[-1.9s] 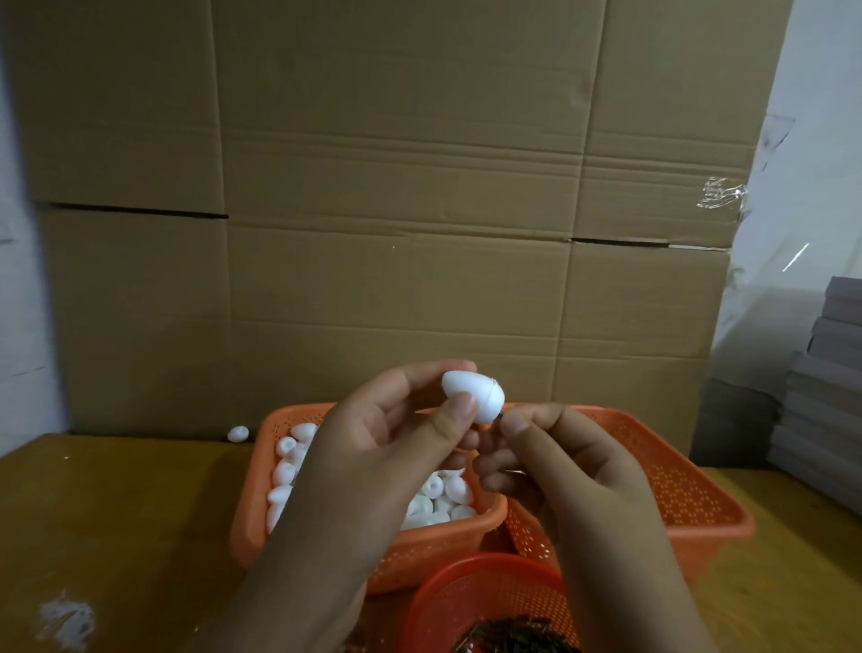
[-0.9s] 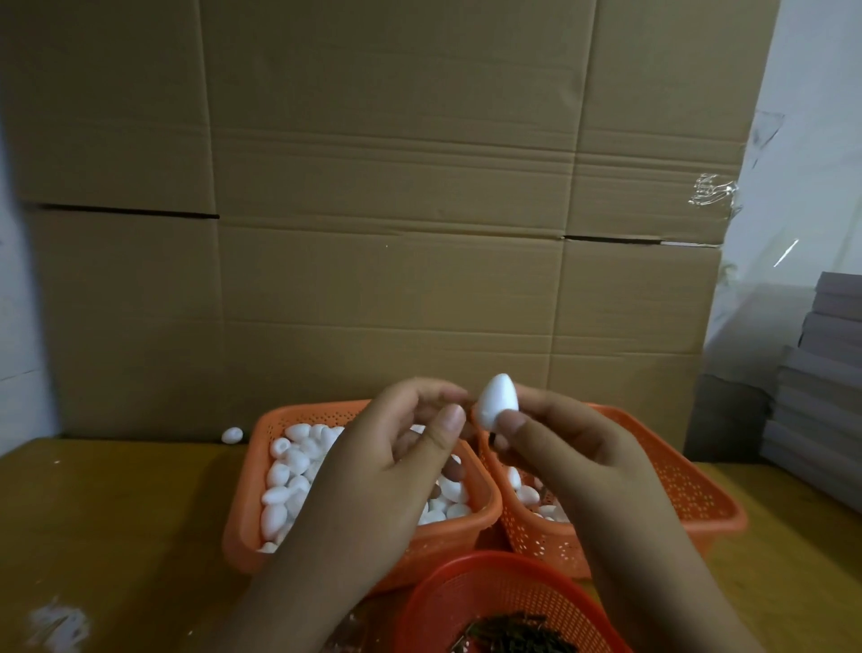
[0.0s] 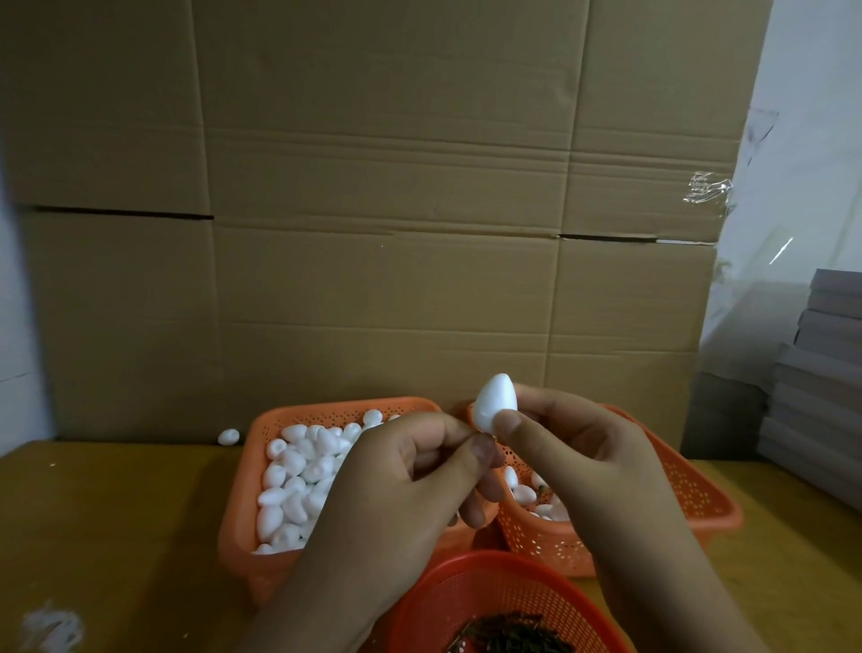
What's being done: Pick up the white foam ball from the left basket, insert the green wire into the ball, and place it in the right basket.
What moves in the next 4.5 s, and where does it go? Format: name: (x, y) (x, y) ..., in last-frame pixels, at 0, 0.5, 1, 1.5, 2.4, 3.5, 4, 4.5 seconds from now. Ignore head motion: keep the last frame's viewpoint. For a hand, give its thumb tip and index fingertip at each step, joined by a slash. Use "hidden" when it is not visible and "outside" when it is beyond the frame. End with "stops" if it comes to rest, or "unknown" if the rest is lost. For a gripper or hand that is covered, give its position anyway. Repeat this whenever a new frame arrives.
white foam ball: (494, 401) (556, 423) hidden hidden hidden hidden hidden hidden
left hand: (488, 435)/(509, 462) (363, 464)/(362, 463) unknown
right hand: (497, 420)/(492, 413) (567, 449)/(574, 377) unknown

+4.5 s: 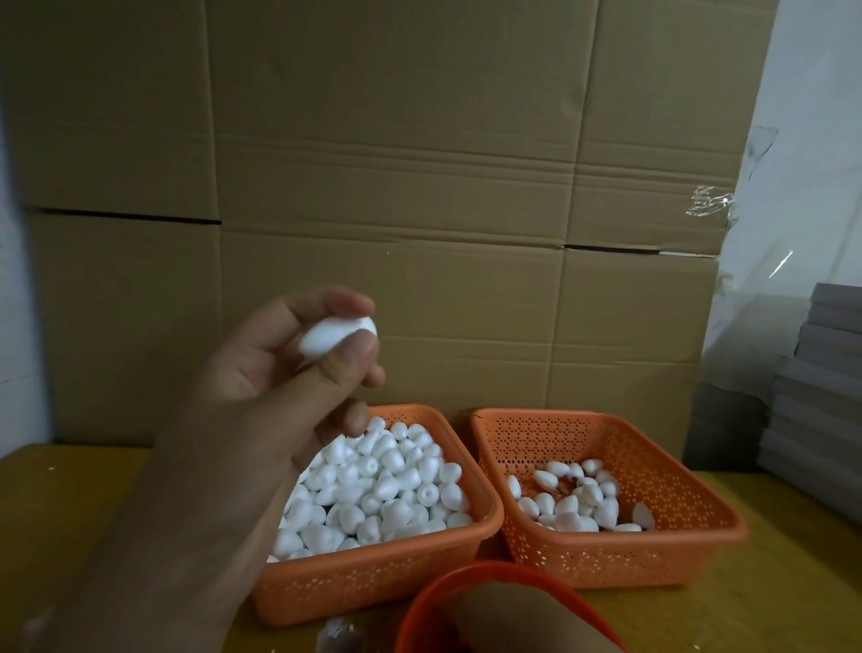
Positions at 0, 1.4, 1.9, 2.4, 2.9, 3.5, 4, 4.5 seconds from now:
white foam ball: hidden hidden hidden (369, 354) (399, 356) (462, 398) (484, 418) (486, 419)
short green wire: hidden hidden hidden hidden (488, 454) (507, 431) (539, 432) (529, 429)

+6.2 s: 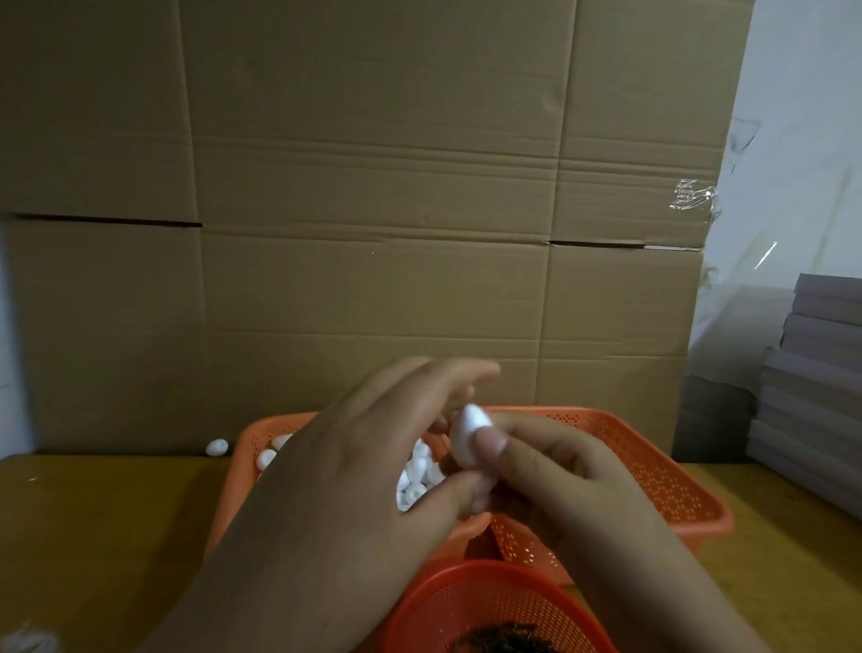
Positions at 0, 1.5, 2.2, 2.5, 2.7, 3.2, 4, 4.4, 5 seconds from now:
white foam ball: (470, 434) (495, 406) (498, 406) (502, 396) (521, 393) (557, 415) (518, 468) stops
short green wire: hidden (469, 427) (477, 427) (483, 419) (495, 415) (547, 434) hidden hidden hidden
left hand: (512, 484)/(510, 388) (477, 433)/(485, 430) (495, 438)/(494, 432) (504, 446)/(505, 406) (466, 430)/(474, 389) (361, 439)/(358, 426) unknown
right hand: (467, 437)/(439, 439) (492, 440)/(476, 400) (493, 434)/(486, 390) (520, 432)/(499, 374) (527, 422)/(522, 373) (547, 418)/(558, 402) unknown

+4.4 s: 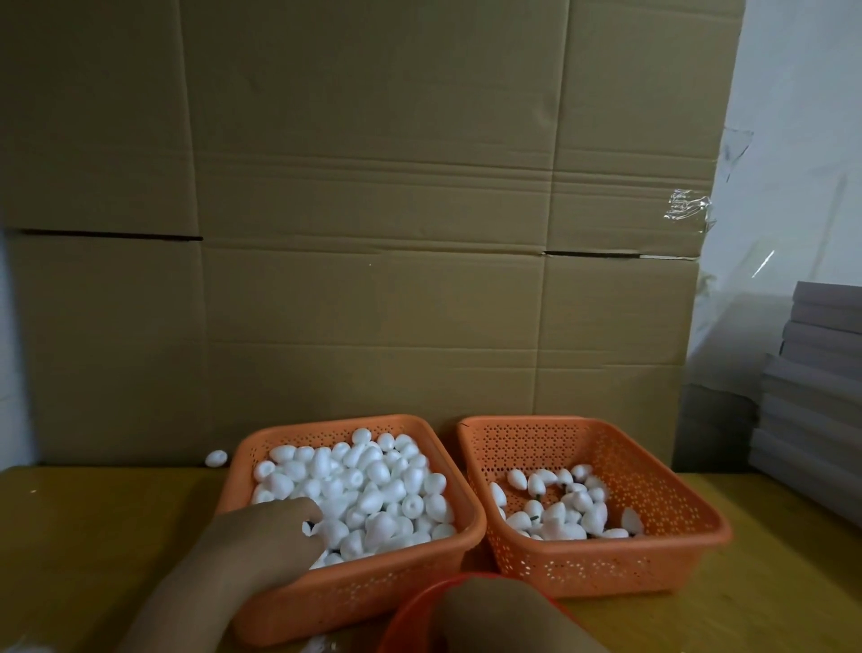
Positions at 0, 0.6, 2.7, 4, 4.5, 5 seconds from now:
white foam ball: hidden hidden hidden (252, 373) (327, 377) (293, 383)

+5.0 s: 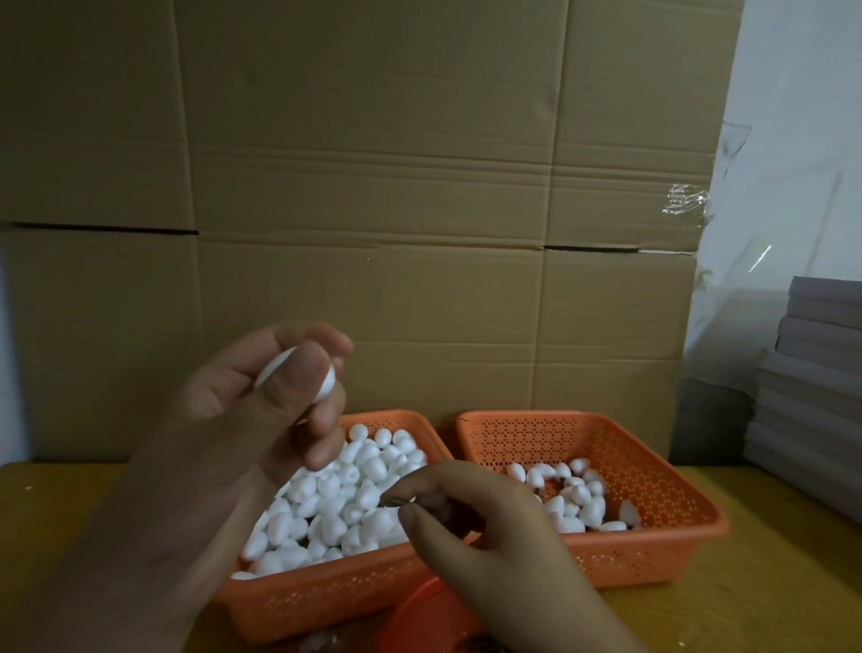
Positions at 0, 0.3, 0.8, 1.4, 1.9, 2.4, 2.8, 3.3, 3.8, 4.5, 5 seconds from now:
white foam ball: (296, 376) (301, 388) (322, 356) (348, 382) (386, 386) (452, 416) (434, 405) (446, 395) (442, 401) (427, 418) (444, 423)
short green wire: (401, 502) (417, 485) (424, 478) (455, 439) (455, 441) (498, 414) (499, 412) (507, 412) (514, 409) (495, 412) (480, 416)
left hand: (331, 393)/(348, 375) (295, 305)/(328, 392) (323, 380)/(340, 332) (382, 394)/(409, 370) (368, 354)/(415, 378) (462, 427)/(492, 386) (450, 413)/(447, 390) (455, 430)/(447, 382) (462, 434)/(457, 390) (448, 445)/(466, 398) (463, 456)/(459, 400)
right hand: (401, 517)/(377, 500) (413, 497)/(414, 495) (415, 490)/(420, 489) (456, 455)/(449, 437) (464, 451)/(448, 440) (497, 415)/(489, 413) (523, 413)/(498, 413) (516, 407)/(508, 411) (524, 404)/(517, 414) (500, 413)/(507, 405) (501, 438)/(487, 410)

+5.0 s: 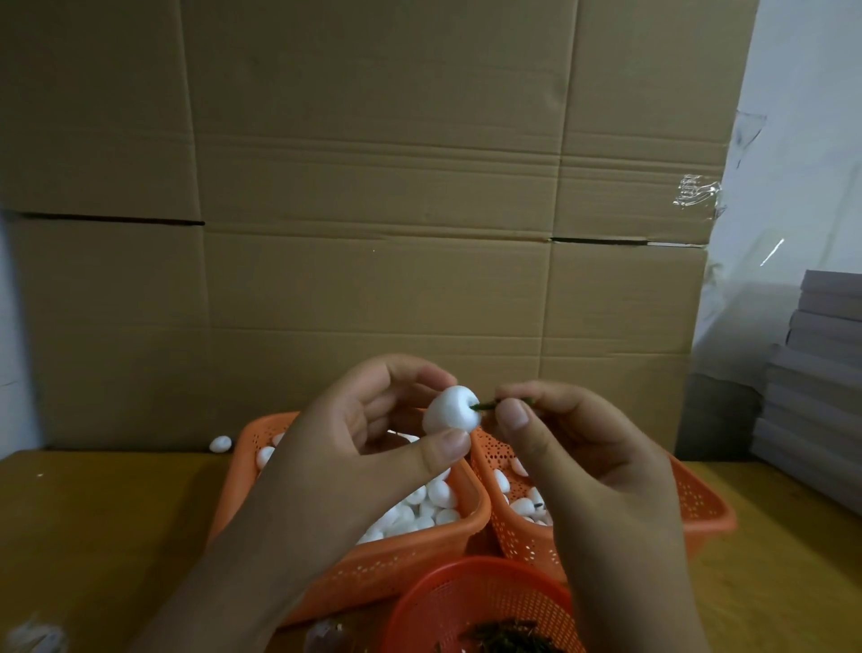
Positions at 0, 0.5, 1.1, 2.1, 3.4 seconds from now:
white foam ball: (451, 412) (448, 413) (454, 419) (507, 387) (494, 402)
short green wire: (488, 405) (484, 411) (488, 422) hidden (483, 434)
left hand: (470, 445)/(466, 390) (470, 450)/(472, 388) (488, 459)/(487, 385) (486, 430)/(489, 426) (489, 443)/(504, 446)
right hand: (508, 427)/(494, 399) (481, 415)/(468, 417) (498, 434)/(488, 437) (526, 404)/(494, 378) (506, 423)/(485, 390)

